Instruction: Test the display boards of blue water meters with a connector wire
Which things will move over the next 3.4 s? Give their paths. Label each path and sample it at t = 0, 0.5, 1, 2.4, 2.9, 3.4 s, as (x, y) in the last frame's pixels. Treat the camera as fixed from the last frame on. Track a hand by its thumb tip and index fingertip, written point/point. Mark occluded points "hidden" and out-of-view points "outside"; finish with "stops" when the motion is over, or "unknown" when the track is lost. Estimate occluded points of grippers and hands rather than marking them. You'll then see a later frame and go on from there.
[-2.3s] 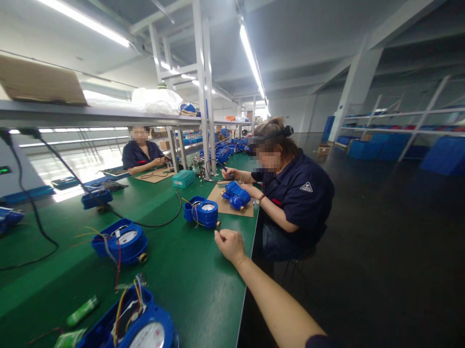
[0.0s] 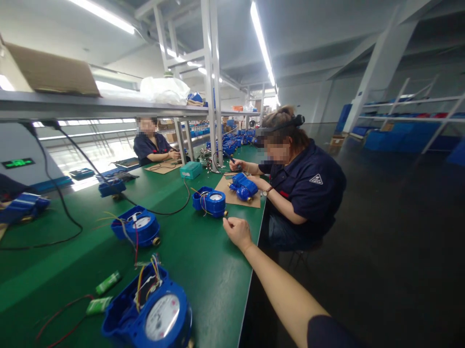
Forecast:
right hand: (223, 218)/(230, 230) (220, 218)/(228, 227) (215, 220)/(220, 239) outside outside outside

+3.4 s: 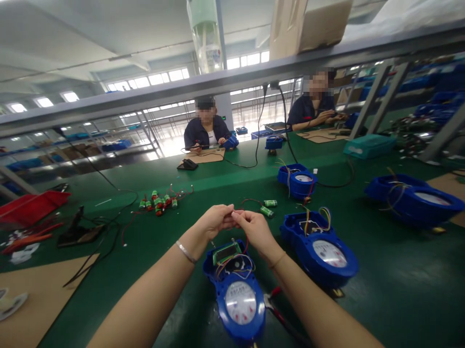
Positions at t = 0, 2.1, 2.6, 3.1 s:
blue water meter with display board: (235, 289) (230, 256) (231, 268) (205, 315)
red and black test connector wire with battery: (243, 207) (227, 220) stops
right hand: (231, 212)/(233, 224) (239, 262)/(243, 269) (238, 269)/(245, 272) outside/(233, 284)

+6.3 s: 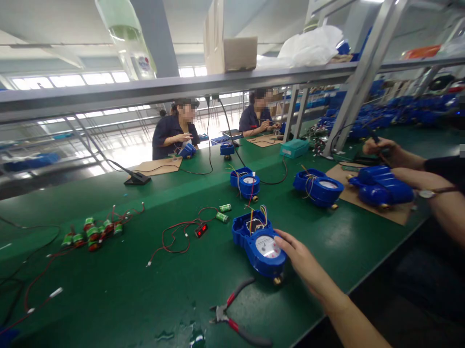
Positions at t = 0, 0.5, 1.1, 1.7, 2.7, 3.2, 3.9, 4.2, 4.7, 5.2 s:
blue water meter with display board: (259, 245) (260, 245) (194, 302) (180, 315) (179, 315) (168, 318) (162, 304) stops
right hand: (274, 235)/(270, 230) (264, 228)/(259, 225) (205, 270)/(209, 246) (190, 287)/(199, 262) (198, 248)/(203, 235) (170, 272)/(163, 238) (179, 268)/(174, 247) (179, 270)/(174, 250) (179, 272)/(177, 238) (178, 272)/(177, 242)

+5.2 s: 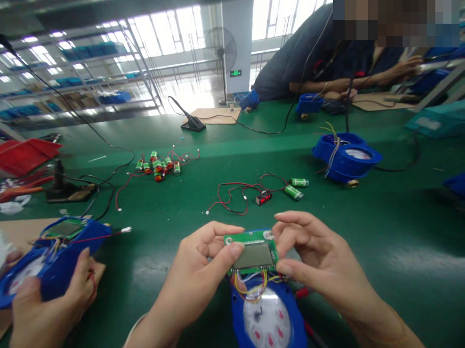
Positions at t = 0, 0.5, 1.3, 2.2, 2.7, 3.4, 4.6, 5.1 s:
blue water meter with display board: (263, 301) (263, 299) (269, 299) (269, 285) (271, 286) (270, 287) (270, 295) (268, 296)
left hand: (244, 241)/(243, 235) (242, 241)/(241, 231) (248, 255)/(235, 215) (248, 278)/(247, 297) (236, 302)/(246, 297) (238, 299)/(247, 296) (237, 245)/(226, 242) (239, 240)/(226, 241)
right hand: (272, 259)/(275, 218) (275, 260)/(274, 224) (280, 267)/(290, 223) (293, 268)/(302, 287) (292, 263)/(304, 277) (287, 259)/(296, 268) (275, 264)/(274, 238) (273, 268)/(274, 265)

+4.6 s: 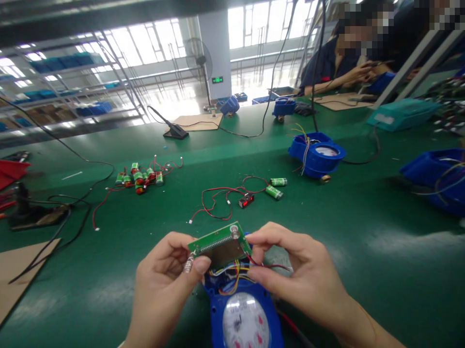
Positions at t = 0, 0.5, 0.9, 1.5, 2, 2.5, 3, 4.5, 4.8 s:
blue water meter with display board: (240, 302) (241, 303) (241, 301) (242, 303) (243, 303) (244, 302) (239, 298) (236, 295) (236, 283)
left hand: (209, 254)/(200, 252) (210, 249)/(201, 250) (212, 245)/(201, 252) (213, 244)/(200, 253) (213, 242)/(200, 253) (215, 244)/(204, 239) (225, 255)/(219, 246) (235, 255)/(229, 241) (200, 229)/(205, 221)
right hand: (248, 267)/(243, 242) (245, 273)/(246, 268) (244, 271)/(250, 269) (242, 268)/(247, 268) (241, 265)/(248, 264) (240, 266)/(243, 256) (240, 262)/(242, 242) (247, 220)/(241, 214) (232, 218)/(229, 212)

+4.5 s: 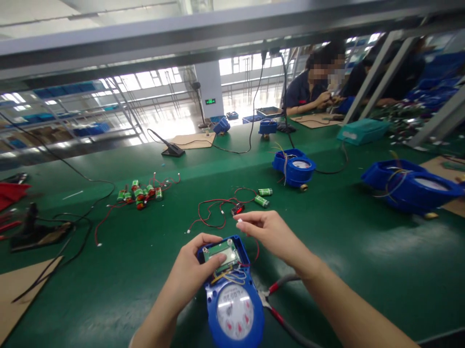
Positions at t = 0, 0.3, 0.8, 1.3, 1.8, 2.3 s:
blue water meter with display board: (230, 293) (230, 283) stops
left hand: (227, 253)/(222, 244) (197, 233)/(202, 228) (194, 224)/(194, 230) (210, 228)/(211, 232) (217, 229)/(219, 230) (218, 227)/(220, 230)
right hand: (235, 223)/(231, 219) (223, 223)/(222, 220) (223, 230)/(224, 227) (216, 229)/(226, 238) stops

